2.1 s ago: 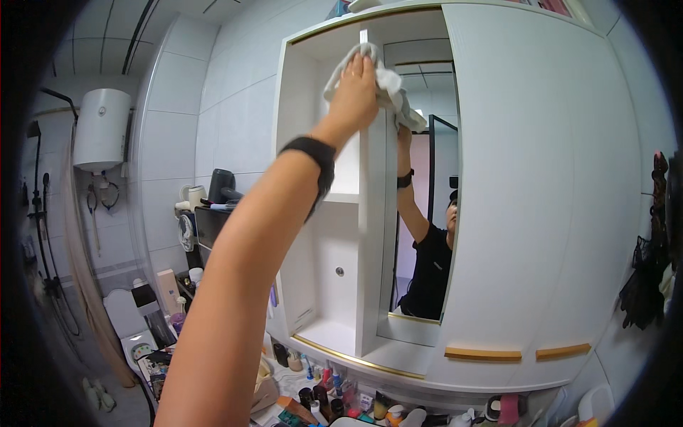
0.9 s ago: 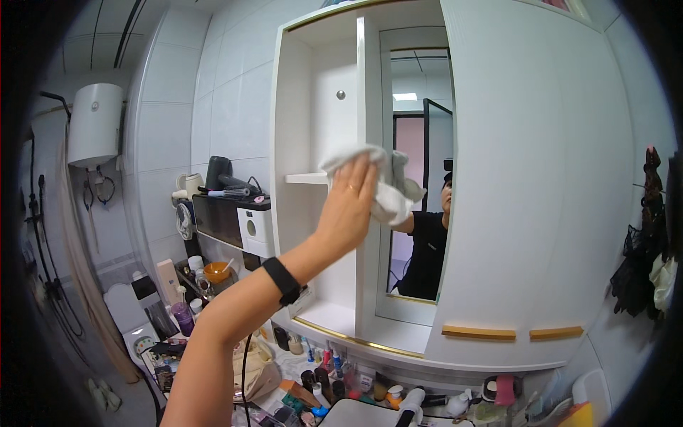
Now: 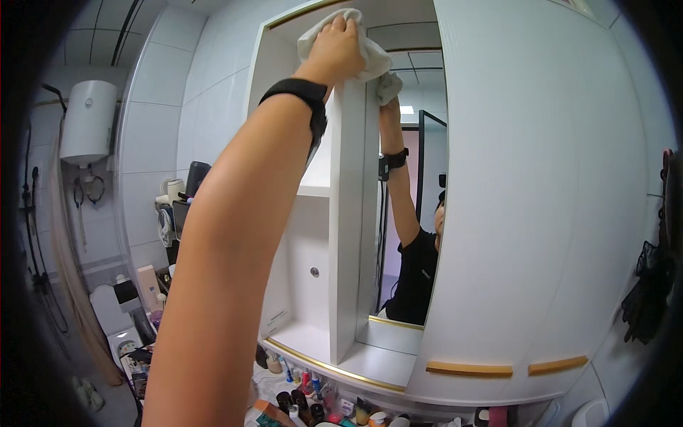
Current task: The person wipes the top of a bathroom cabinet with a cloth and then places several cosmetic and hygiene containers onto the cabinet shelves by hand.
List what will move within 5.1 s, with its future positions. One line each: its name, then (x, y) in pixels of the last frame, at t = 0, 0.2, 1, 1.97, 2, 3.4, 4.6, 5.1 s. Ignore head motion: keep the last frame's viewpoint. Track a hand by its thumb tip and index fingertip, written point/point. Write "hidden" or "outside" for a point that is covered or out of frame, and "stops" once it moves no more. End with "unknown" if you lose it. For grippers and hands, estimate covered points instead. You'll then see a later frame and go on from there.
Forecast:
white cleaning cloth: (347, 45) (353, 73) (348, 203) (243, 238) (246, 236) (263, 55) (268, 59) (281, 91)
left hand: (355, 59)/(350, 21) (358, 87)/(352, 45) (354, 225)/(357, 191) (247, 255)/(246, 227) (248, 253)/(251, 225) (279, 69)/(288, 50) (296, 69)/(300, 60) (288, 118)/(290, 115)

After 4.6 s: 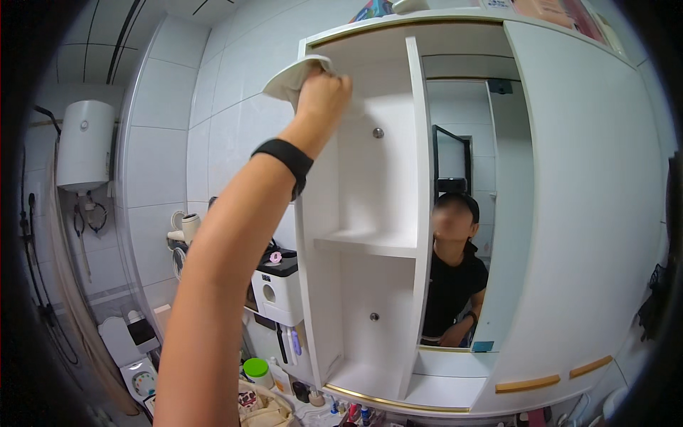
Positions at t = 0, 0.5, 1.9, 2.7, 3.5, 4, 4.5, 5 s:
white cleaning cloth: (296, 79) (312, 118) outside outside stops
orange box with bow print: outside outside outside outside outside outside (356, 424) (381, 291)
left hand: (332, 94)/(334, 82) (324, 151)/(325, 146) outside outside outside outside outside outside

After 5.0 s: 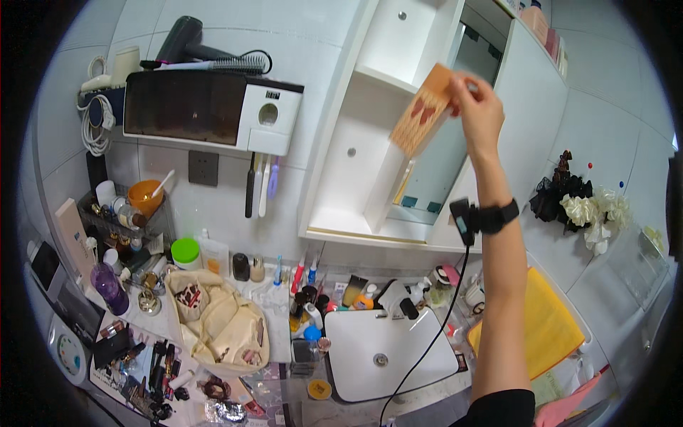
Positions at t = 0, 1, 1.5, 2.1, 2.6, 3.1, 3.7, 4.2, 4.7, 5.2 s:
orange box with bow print: (423, 110) (431, 50) hidden hidden hidden hidden hidden (416, 61) stops
cream cosmetic box: hidden hidden hidden hidden hidden hidden hidden hidden (460, 308) (421, 356)
left hand: outside outside outside outside outside outside outside/(303, 424) outside/(308, 422) (343, 423)/(326, 416) (413, 381)/(405, 353)
right hand: (451, 80)/(454, 81) (416, 72)/(420, 63) (417, 71)/(420, 62) (429, 120)/(431, 102) (452, 329)/(452, 331) (436, 332)/(434, 336) (436, 337)/(436, 332) (439, 319)/(433, 325) (464, 306)/(478, 296) (427, 359)/(436, 340)

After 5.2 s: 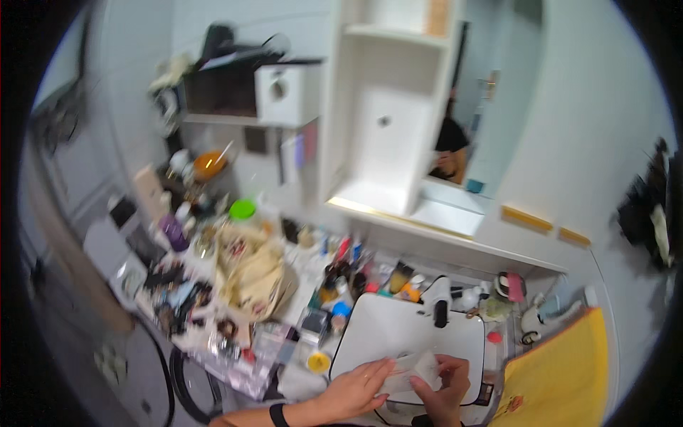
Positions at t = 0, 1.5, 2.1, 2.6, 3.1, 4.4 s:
cream cosmetic box: (411, 374) outside (468, 5) hidden hidden outside
dark eyeshadow palette: (485, 394) (485, 394) (485, 394) (485, 394) (485, 394) (524, 363)
left hand: (387, 397)/(393, 362) (411, 20)/outside (403, 23)/(387, 6) unknown
right hand: (415, 381)/(440, 364) (450, 381)/(453, 377) (437, 386)/(439, 381) (459, 408)/(464, 402) outside (531, 368)/(535, 371)

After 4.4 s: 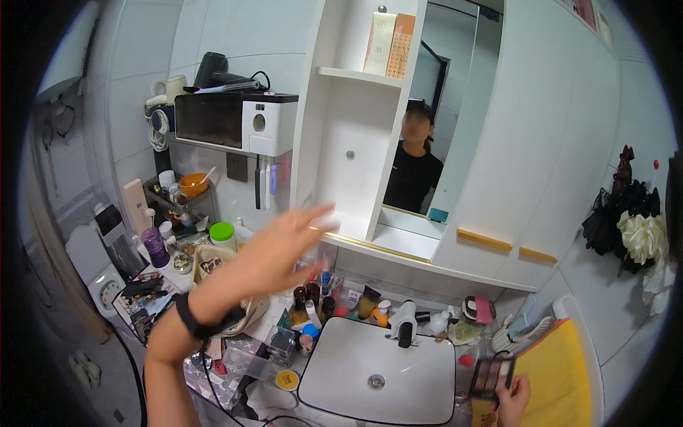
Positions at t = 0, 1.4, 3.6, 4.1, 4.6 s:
cream cosmetic box: (379, 44) (376, 27) hidden hidden hidden
dark eyeshadow palette: (492, 378) (405, 48) hidden hidden hidden
left hand: (321, 265)/(334, 228) (408, 62)/(371, 49) outside/(441, 399) outside (338, 374)/(315, 353)
right hand: (501, 383)/(506, 386) (407, 66)/(422, 33) outside outside (427, 426)/(435, 414)

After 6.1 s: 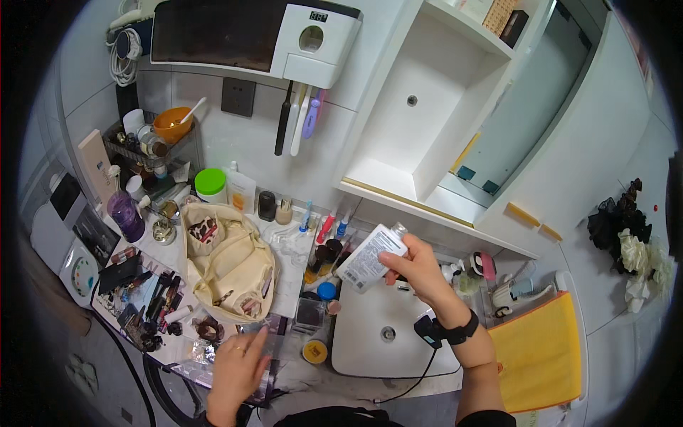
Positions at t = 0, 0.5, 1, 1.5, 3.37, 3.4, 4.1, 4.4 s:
white bottle with magenta label: (371, 257) (292, 307) (293, 317) (311, 315) hidden hidden hidden hidden
left hand: (271, 362)/(265, 334) (266, 330)/(274, 304) (268, 349)/(282, 314) (284, 347)/(288, 319) (241, 354)/(236, 338) (241, 354)/(236, 338) (294, 333)/(287, 317) (311, 292)/(299, 287)
right hand: (380, 257)/(381, 251) (319, 310)/(324, 288) (321, 313)/(315, 291) (330, 323)/(329, 288) unknown

